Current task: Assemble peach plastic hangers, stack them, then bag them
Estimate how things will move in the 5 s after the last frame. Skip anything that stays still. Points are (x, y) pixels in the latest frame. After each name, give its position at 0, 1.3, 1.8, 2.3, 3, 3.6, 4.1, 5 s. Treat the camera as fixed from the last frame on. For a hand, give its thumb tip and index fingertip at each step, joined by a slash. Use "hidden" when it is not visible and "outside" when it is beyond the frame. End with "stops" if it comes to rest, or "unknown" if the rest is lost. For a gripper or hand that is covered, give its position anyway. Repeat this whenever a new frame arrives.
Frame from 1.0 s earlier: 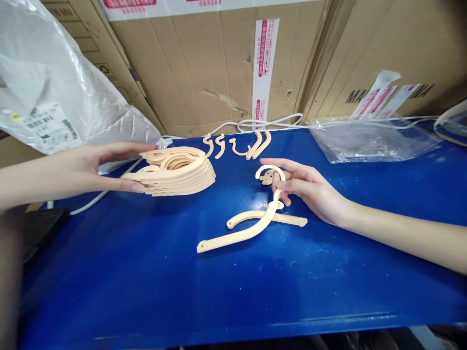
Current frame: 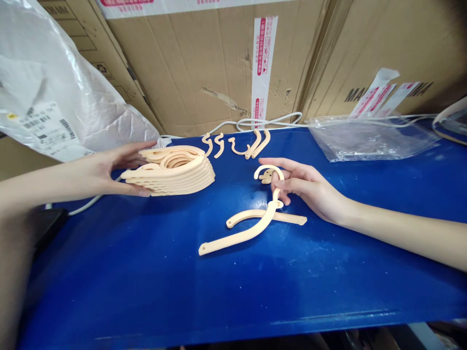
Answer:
peach hanger hook with one arm: (258, 227) (258, 228) (257, 228) (252, 200) (254, 213) (250, 215) (244, 218) (219, 232)
curved peach hanger arm: (274, 216) (274, 216) (274, 216) (274, 216) (274, 216) (274, 216) (274, 216) (253, 213)
right hand: (276, 185)/(259, 163) (276, 186)/(259, 162) (276, 185)/(259, 162) (276, 173)/(267, 152) (275, 189)/(256, 166) (268, 196)/(252, 170) (267, 190)/(258, 188) (269, 210)/(253, 208)

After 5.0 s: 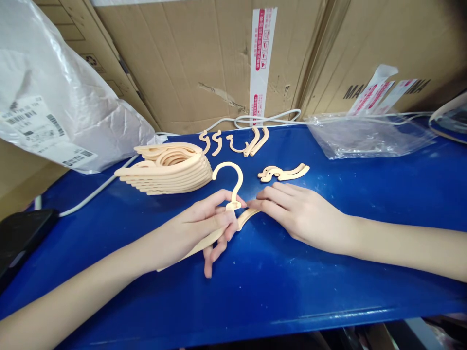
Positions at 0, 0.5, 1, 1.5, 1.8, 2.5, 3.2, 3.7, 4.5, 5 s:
peach hanger hook with one arm: (217, 231) (222, 230) (229, 238) (231, 243) (231, 243) (234, 245) (234, 240) (237, 236) (236, 211) (241, 215)
curved peach hanger arm: (252, 212) (269, 215) (274, 214) (269, 217) (269, 216) (271, 224) (270, 223) (269, 219) (277, 202) (266, 175)
left hand: (240, 212)/(245, 209) (251, 194)/(250, 202) (250, 200)/(259, 215) (255, 205)/(265, 207) (257, 207)/(265, 211) (261, 217)/(267, 223) (263, 217)/(270, 214) (262, 218)/(269, 220) (251, 210)/(252, 204) (255, 215)/(253, 207)
right hand: (269, 208)/(252, 207) (264, 218)/(260, 212) (266, 220)/(266, 220) (263, 224)/(263, 218) (262, 224)/(268, 215) (264, 231)/(278, 226) (262, 232)/(278, 227) (264, 229)/(273, 224) (274, 220)/(276, 219) (268, 208)/(255, 194)

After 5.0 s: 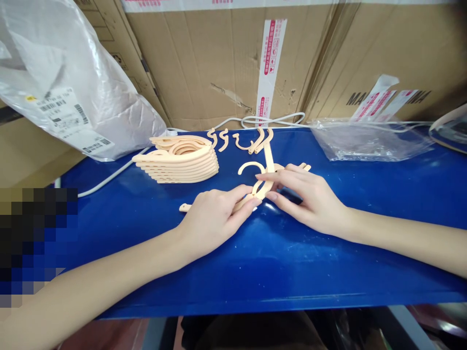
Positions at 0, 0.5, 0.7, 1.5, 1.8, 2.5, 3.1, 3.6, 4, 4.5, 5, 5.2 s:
peach hanger hook with one arm: (244, 202) (267, 210) (268, 204) (269, 200) (272, 205) (286, 211) (289, 218) (295, 220) (271, 237) stops
curved peach hanger arm: (270, 165) (265, 161) (269, 155) (260, 174) (261, 180) (281, 187) (282, 189) (286, 189) hidden hidden hidden hidden
rabbit-shaped peach hanger connector: (283, 169) (283, 169) (283, 169) hidden hidden (281, 172) (283, 170) (291, 158) (276, 181) (278, 196) (277, 199) (274, 201)
left hand: (258, 201)/(256, 197) (262, 221)/(264, 212) (257, 212)/(258, 205) (254, 198)/(251, 195) (255, 203)/(253, 199) (262, 205)/(258, 198) (265, 217)/(264, 212) (270, 218)/(274, 212) (278, 191)/(267, 186) (281, 194)/(278, 191) (287, 197)/(278, 196) (280, 195)/(274, 198)
right hand: (270, 195)/(259, 182) (274, 179)/(269, 181) (276, 173)/(270, 175) (281, 182)/(268, 188) (274, 182)/(266, 183) (288, 178)/(279, 172) (293, 177)/(284, 168) (297, 171)/(297, 171) (284, 209)/(278, 197) (275, 220)/(263, 197) (274, 225)/(264, 201) (271, 228)/(266, 206)

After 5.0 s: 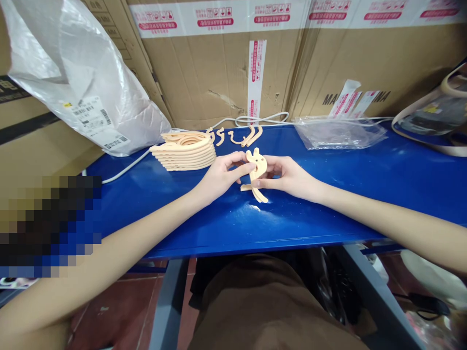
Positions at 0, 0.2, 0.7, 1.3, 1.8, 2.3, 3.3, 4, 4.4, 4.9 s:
peach hanger hook with one arm: (248, 187) (248, 187) (248, 187) (257, 186) (262, 173) (259, 171) (254, 168) (258, 172) (257, 172) (255, 176)
curved peach hanger arm: hidden hidden hidden (256, 167) (274, 148) (272, 152) (273, 151) (271, 146) stops
rabbit-shaped peach hanger connector: (258, 171) (256, 173) (242, 172) (237, 172) (234, 170) (237, 166) (244, 172) (243, 176) (244, 177) (245, 182)
left hand: (262, 165)/(258, 169) (258, 166)/(256, 171) (252, 162)/(248, 166) (247, 176)/(240, 173) (238, 173)/(233, 173) (243, 168)/(235, 171) (244, 163)/(238, 176) (256, 179)/(240, 183) (256, 180)/(241, 187) (254, 186)/(240, 187)
right hand: (255, 187)/(249, 174) (253, 189)/(250, 177) (252, 184)/(251, 183) (261, 191)/(260, 189) (268, 180)/(270, 181) (261, 177)/(265, 177) (258, 173)/(258, 176) (259, 179)/(256, 179) (257, 180)/(252, 180) (258, 183)/(251, 180)

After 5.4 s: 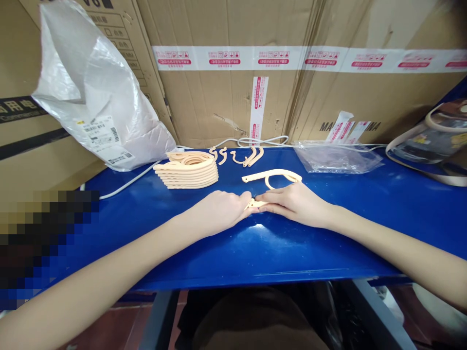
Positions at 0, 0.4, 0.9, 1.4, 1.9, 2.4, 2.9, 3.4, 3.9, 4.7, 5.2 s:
peach hanger hook with one arm: (261, 204) (262, 205) (262, 204) (263, 202) (263, 201) (264, 199) (264, 193) (264, 198) (264, 196) (263, 201) (262, 201)
curved peach hanger arm: (274, 172) (272, 177) (272, 178) (274, 171) (276, 167) (278, 166) (281, 165) (279, 167) stops
rabbit-shaped peach hanger connector: (249, 204) (249, 206) (249, 204) (247, 202) (247, 200) (248, 203) (245, 193) (248, 196) (248, 197) (249, 200) (249, 201)
left hand: (255, 210)/(240, 207) (254, 212)/(241, 209) (252, 210)/(242, 207) (258, 206)/(242, 215) (259, 206)/(244, 209) (260, 210)/(249, 207) (245, 187)/(238, 198) (257, 200)/(242, 206) (256, 201)/(242, 204) (255, 207)/(242, 207) (255, 207)/(240, 208)
right hand: (262, 209)/(253, 205) (260, 210)/(254, 210) (260, 210)/(255, 211) (262, 210)/(250, 205) (264, 207)/(254, 201) (265, 205)/(253, 199) (264, 199)/(257, 195) (264, 203)/(254, 197) (265, 202)/(255, 197) (263, 207)/(253, 201) (263, 206)/(254, 200)

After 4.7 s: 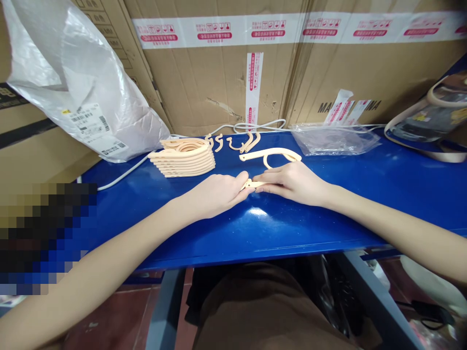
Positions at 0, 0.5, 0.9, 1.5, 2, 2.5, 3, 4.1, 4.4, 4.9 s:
curved peach hanger arm: (271, 151) (273, 149) (272, 152) (269, 158) (265, 164) (264, 165) (266, 162) (265, 166) stops
right hand: (259, 189)/(250, 185) (259, 188)/(251, 184) (258, 189)/(250, 186) (257, 190)/(248, 189) (256, 192)/(250, 195) (255, 193)/(252, 195) (257, 193)/(250, 194) stops

